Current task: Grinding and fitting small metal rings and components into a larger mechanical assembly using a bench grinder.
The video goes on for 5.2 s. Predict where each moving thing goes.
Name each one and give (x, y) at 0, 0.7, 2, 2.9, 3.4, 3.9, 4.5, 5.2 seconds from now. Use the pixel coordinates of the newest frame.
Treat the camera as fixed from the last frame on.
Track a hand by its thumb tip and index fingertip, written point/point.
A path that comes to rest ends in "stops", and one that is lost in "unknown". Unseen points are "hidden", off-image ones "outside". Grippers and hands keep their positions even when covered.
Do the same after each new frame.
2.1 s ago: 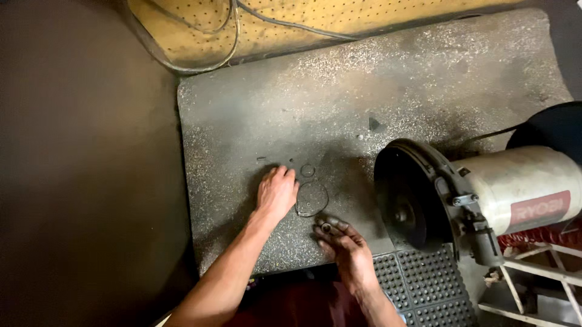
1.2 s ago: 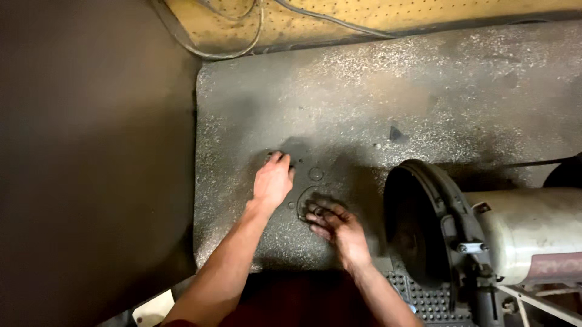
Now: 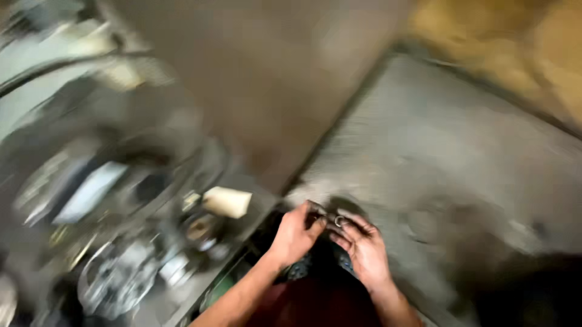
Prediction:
small metal washer ring: (340, 221) (122, 300) (170, 285) (321, 221) (380, 196) stops
small hollow metal fitting: (321, 213) outside (167, 294) (439, 263) (462, 316) outside outside outside
left hand: (323, 220)/(320, 217) outside (144, 298)/(150, 290) (390, 206)/(386, 194) (456, 308)/(453, 308) outside outside outside
right hand: (343, 223)/(339, 210) (104, 313)/(99, 305) (169, 293)/(175, 282) (433, 265)/(434, 258) (462, 324)/(468, 319) outside outside outside

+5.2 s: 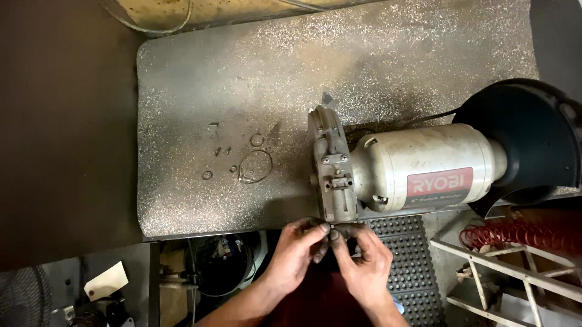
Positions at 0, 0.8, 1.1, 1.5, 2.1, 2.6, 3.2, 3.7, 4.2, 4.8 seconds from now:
small hollow metal fitting: (331, 227) (330, 225) (330, 226) (330, 226) (331, 236) (331, 226) (332, 226) (333, 243) (331, 227) (330, 224)
left hand: (329, 228)/(328, 234) (327, 224)/(323, 225) (327, 225)/(324, 225) (327, 224)/(325, 225) (329, 234)/(327, 234) (325, 223)/(325, 223) (325, 225)/(325, 225) (329, 245)/(329, 245) (328, 226)/(328, 231) (327, 221)/(324, 222)
right hand: (337, 234)/(341, 233) (335, 231)/(336, 228) (335, 234)/(336, 227) (336, 232)/(336, 228) (337, 240)/(339, 239) (338, 246)/(330, 240) (339, 245)/(333, 231) (340, 247)/(340, 248) (336, 250)/(332, 235) (338, 242)/(331, 228)

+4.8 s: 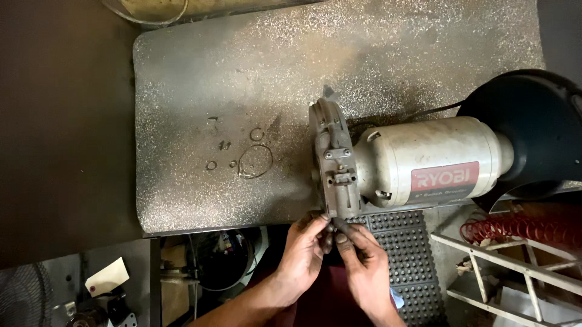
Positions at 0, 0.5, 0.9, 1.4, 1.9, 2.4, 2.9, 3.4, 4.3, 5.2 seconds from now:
small hollow metal fitting: (332, 220) (338, 236) (335, 232) (333, 222) (332, 222) (334, 233) (330, 220) (331, 220) (330, 243) (331, 249)
left hand: (328, 216)/(325, 218) (335, 237)/(335, 232) (332, 235)/(330, 234) (331, 219)/(327, 218) (329, 218)/(328, 217) (332, 234)/(330, 233) (328, 220)/(327, 222) (327, 219)/(324, 218) (325, 245)/(324, 241) (326, 247)/(327, 239)
right hand: (339, 237)/(333, 224) (344, 239)/(343, 238) (340, 236)/(340, 235) (340, 237)/(333, 225) (339, 234)/(334, 224) (339, 235)/(340, 238) (337, 232)/(334, 223) (336, 228)/(331, 222) (333, 251)/(334, 248) (337, 255)/(333, 250)

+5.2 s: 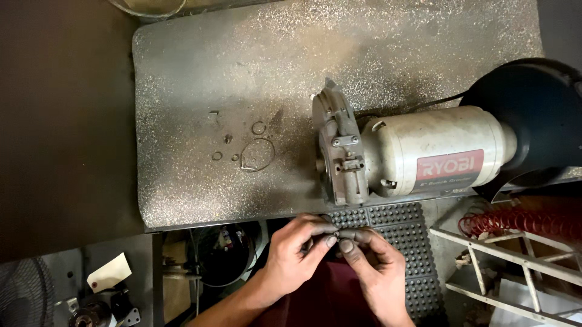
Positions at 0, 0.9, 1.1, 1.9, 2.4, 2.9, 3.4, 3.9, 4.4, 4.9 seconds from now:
small hollow metal fitting: (337, 238) (337, 220) (336, 212) (336, 222) (338, 229) (338, 218) (338, 214) stops
left hand: (333, 236)/(334, 228) (334, 222)/(333, 224) (333, 214)/(330, 215) (333, 223)/(333, 219) (333, 228)/(331, 223) (334, 223)/(329, 215) (333, 214)/(330, 211) stops
right hand: (343, 245)/(340, 240) (343, 232)/(338, 222) (343, 227)/(338, 215) (342, 226)/(339, 224) (341, 233)/(339, 234) (343, 224)/(342, 223) (342, 216)/(340, 214) stops

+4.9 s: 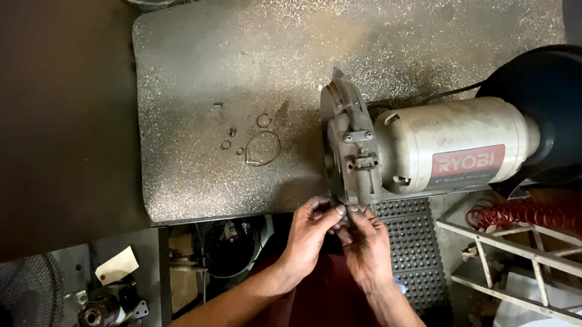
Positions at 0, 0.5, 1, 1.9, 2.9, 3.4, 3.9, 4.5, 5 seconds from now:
small hollow metal fitting: (346, 208) (360, 226) (356, 236) (347, 214) (348, 212) (347, 212) (342, 259) (330, 242) (316, 256)
left hand: (343, 210)/(340, 206) (354, 234)/(346, 223) (351, 238)/(355, 226) (342, 219)/(342, 215) (344, 212)/(340, 213) (343, 213)/(340, 215) (335, 265)/(337, 238) (319, 243)/(325, 233) (307, 263)/(308, 241)
right hand: (349, 211)/(350, 210) (364, 233)/(361, 228) (359, 237)/(357, 237) (351, 217)/(351, 222) (350, 213)/(348, 214) (349, 213)/(349, 213) (350, 263)/(345, 262) (335, 244)/(341, 255) (328, 252)/(331, 265)

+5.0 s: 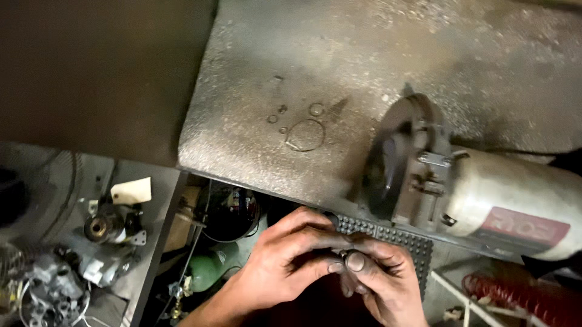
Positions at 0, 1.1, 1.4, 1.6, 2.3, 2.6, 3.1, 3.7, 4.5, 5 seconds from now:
large thin wire ring: (306, 135) (306, 135) (306, 135) (306, 135) (306, 135) (306, 135) (292, 127) (258, 118) (224, 103) (227, 102)
small hollow metal fitting: (344, 258) outside outside hidden hidden hidden hidden hidden hidden hidden
left hand: (338, 262)/(345, 241) outside (12, 323)/(1, 326) outside (218, 189)/(218, 188) (280, 151)/(277, 142) (275, 132)/(278, 129) (243, 123)/(245, 106) (207, 126)/(207, 103) (263, 113)/(263, 102)
right hand: (352, 259)/(350, 272) (43, 322)/(52, 326) outside (77, 295)/(84, 294) (248, 186)/(247, 182) (298, 175)/(297, 174) (307, 156)/(312, 152) (335, 125)/(337, 125) (277, 105)/(288, 102) (290, 115)/(296, 110)

